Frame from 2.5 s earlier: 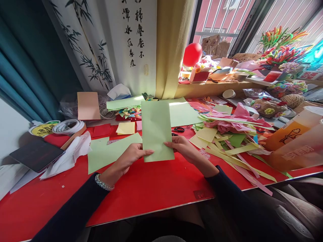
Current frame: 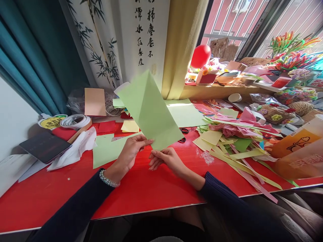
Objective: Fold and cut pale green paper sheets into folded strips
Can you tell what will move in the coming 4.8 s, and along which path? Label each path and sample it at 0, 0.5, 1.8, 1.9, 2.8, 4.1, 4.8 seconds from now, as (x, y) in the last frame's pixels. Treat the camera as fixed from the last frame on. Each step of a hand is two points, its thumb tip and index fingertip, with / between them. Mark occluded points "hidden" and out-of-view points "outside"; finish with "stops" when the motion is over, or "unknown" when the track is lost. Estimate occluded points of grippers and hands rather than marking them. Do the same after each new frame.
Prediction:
pale green creased paper sheet: (149, 112) (146, 131) (161, 168) (161, 169) (166, 167) (170, 166) (166, 160)
left hand: (155, 141)/(148, 144) (127, 123)/(123, 125) (150, 136)/(146, 136) (148, 134)/(145, 136) (149, 136)/(150, 136) (148, 152)/(148, 153) (168, 128)/(168, 131)
right hand: (154, 150)/(150, 160) (148, 167)/(146, 174) (164, 141)/(164, 147) (164, 141)/(165, 148) (161, 126)/(159, 120) (162, 129)/(164, 132) (165, 123)/(168, 128)

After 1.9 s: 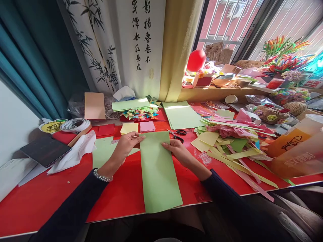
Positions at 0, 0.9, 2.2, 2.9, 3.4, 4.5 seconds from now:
pale green creased paper sheet: (159, 170) (164, 168) (169, 167) (164, 161) (170, 166) (168, 156)
left hand: (146, 136)/(143, 138) (147, 138)/(149, 138) (146, 154)/(147, 155) (166, 130)/(166, 133) (164, 132)/(165, 137) (146, 186)/(145, 192)
right hand: (162, 143)/(163, 149) (158, 128)/(156, 123) (160, 131)/(162, 134) (163, 126)/(166, 130) (165, 125)/(166, 130) (169, 123)/(172, 128)

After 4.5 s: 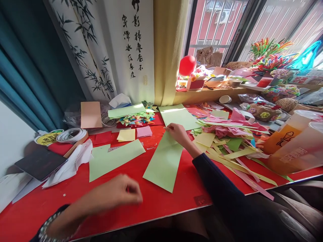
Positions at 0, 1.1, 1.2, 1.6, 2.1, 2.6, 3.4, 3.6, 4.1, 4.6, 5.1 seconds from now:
pale green creased paper sheet: (166, 160) (169, 162) (168, 161) (166, 163) (163, 168) (170, 164) (170, 164) (170, 162) (171, 166) (170, 165) (169, 162)
left hand: (143, 193)/(142, 200) (163, 141)/(163, 144) (162, 145)/(161, 148) (145, 180)/(142, 186) (163, 135)/(162, 140) (164, 137)/(162, 144) (149, 189)/(147, 195) (152, 204)/(149, 212) (166, 133)/(165, 137) (166, 135)/(165, 139) (158, 155)/(157, 159)

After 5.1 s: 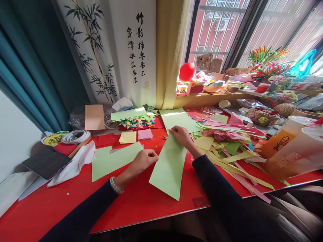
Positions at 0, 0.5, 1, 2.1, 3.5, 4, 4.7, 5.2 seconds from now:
pale green creased paper sheet: (169, 164) (167, 163) (162, 166) (168, 164) (166, 166) (166, 155) (186, 162) (175, 159)
left hand: (159, 157)/(157, 161) (148, 205)/(146, 212) (166, 135)/(165, 141) (146, 182)/(145, 187) (155, 162)/(145, 164) (142, 204)/(152, 209) (170, 142)/(170, 138) (164, 140)/(166, 138)
right hand: (169, 129)/(171, 134) (168, 131)/(171, 136) (166, 131)/(169, 136) (171, 128)/(172, 133) (168, 131)/(169, 134) (174, 125)/(176, 130) (176, 119)/(161, 122) (161, 132)/(155, 140)

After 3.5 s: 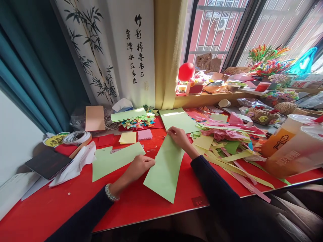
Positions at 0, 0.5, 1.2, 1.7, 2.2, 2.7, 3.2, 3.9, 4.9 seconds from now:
pale green creased paper sheet: (166, 166) (165, 154) (184, 161) (173, 159) (183, 184) (169, 195) (166, 187) (166, 191) (165, 185)
left hand: (154, 162)/(144, 164) (141, 203)/(150, 208) (168, 142)/(168, 138) (163, 140)/(165, 138) (148, 157)/(146, 138) (156, 166)/(156, 157) (164, 168)/(158, 164) (156, 169)/(158, 169) (160, 158)/(159, 161)
right hand: (167, 131)/(168, 134) (173, 125)/(175, 130) (174, 119)/(159, 122) (160, 132)/(154, 140) (178, 134)/(183, 139) (167, 163)/(164, 151) (162, 157)/(164, 155) (166, 172)/(168, 167) (162, 158)/(162, 163)

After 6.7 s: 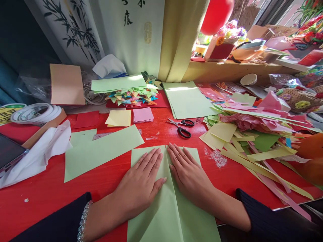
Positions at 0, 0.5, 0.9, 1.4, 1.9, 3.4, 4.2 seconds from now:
pale green creased paper sheet: (172, 195) (175, 186) (176, 188) (177, 187) (176, 186) stops
right hand: (171, 167)/(167, 149) (173, 158)/(168, 141) (174, 163)/(168, 147) (174, 163)/(169, 147) (177, 174)/(171, 155) (182, 188)/(176, 164) (187, 187)/(183, 164)

